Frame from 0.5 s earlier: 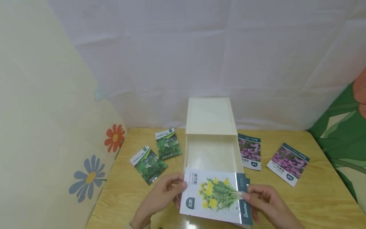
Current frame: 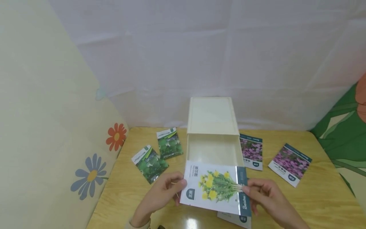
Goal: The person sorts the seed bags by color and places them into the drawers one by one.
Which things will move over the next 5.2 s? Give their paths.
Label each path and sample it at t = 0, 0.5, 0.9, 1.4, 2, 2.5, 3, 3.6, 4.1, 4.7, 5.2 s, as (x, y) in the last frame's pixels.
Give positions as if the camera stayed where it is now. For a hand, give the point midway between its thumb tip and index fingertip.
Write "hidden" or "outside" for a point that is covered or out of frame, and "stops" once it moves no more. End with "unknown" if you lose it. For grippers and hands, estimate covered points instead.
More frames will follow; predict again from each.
yellow dandelion seed packet: (215, 188) (216, 180) (215, 175) (213, 168) (213, 162) (212, 156) (213, 151) (213, 146) (212, 142) stops
left hand: (189, 186) (189, 190) (190, 187) (189, 182) (188, 176) (189, 168) (190, 165) (192, 158) (192, 154) (193, 150) (193, 148)
right hand: (247, 193) (246, 184) (244, 177) (244, 177) (245, 179) (243, 172) (242, 168) (241, 161) (240, 157) (240, 153) (240, 150)

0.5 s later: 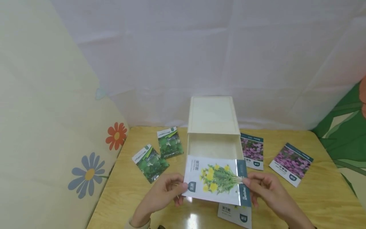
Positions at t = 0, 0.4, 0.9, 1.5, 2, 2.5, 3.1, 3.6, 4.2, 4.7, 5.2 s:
yellow dandelion seed packet: (216, 180) (216, 175) (214, 168) (213, 162) (213, 156) (214, 151) (214, 145) (213, 142) stops
left hand: (190, 190) (190, 187) (189, 182) (188, 176) (189, 168) (190, 164) (192, 158) (193, 154) (193, 150) (193, 147) (193, 145)
right hand: (247, 185) (245, 177) (245, 178) (246, 179) (244, 172) (243, 168) (242, 161) (241, 156) (241, 153) (240, 150) (240, 149)

